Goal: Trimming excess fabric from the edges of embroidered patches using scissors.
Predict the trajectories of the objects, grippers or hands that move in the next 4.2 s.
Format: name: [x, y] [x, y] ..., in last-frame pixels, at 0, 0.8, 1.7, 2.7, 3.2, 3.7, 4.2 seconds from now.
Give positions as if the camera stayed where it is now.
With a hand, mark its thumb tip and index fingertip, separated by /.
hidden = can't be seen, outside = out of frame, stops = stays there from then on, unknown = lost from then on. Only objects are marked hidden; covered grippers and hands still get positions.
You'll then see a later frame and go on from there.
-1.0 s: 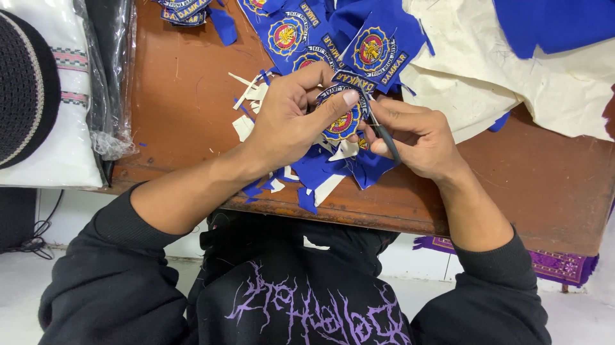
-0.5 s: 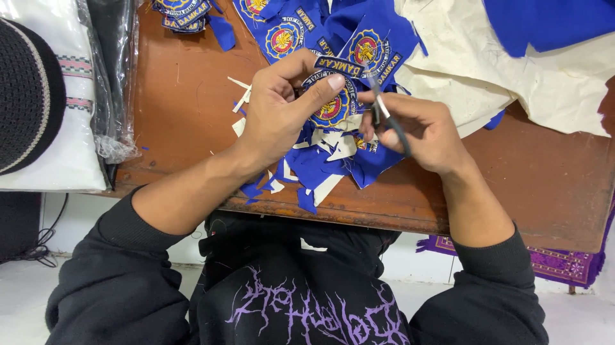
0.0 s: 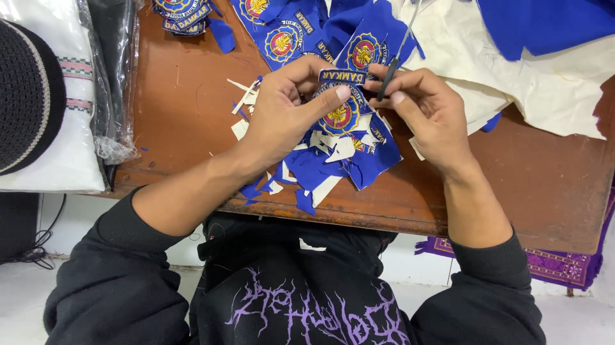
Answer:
round embroidered DAMKAR patch: [339, 103] [352, 124] [356, 134] [357, 133] [358, 127] [355, 105] [374, 106]
black-handled scissors: [395, 63] [391, 64] [378, 70] [382, 71] [411, 68] [387, 68] [425, 61]
left hand: [346, 90]/[340, 84] [361, 115]/[352, 109] [357, 121]/[356, 113] [357, 115]/[363, 112] [354, 106]/[349, 117] [341, 85]/[342, 85] [354, 99]/[354, 117]
right hand: [392, 93]/[388, 94] [371, 110]/[373, 104] [373, 118]/[369, 116] [364, 117]/[366, 112] [369, 107]/[373, 106] [362, 111]/[361, 106] [394, 89]/[393, 100]

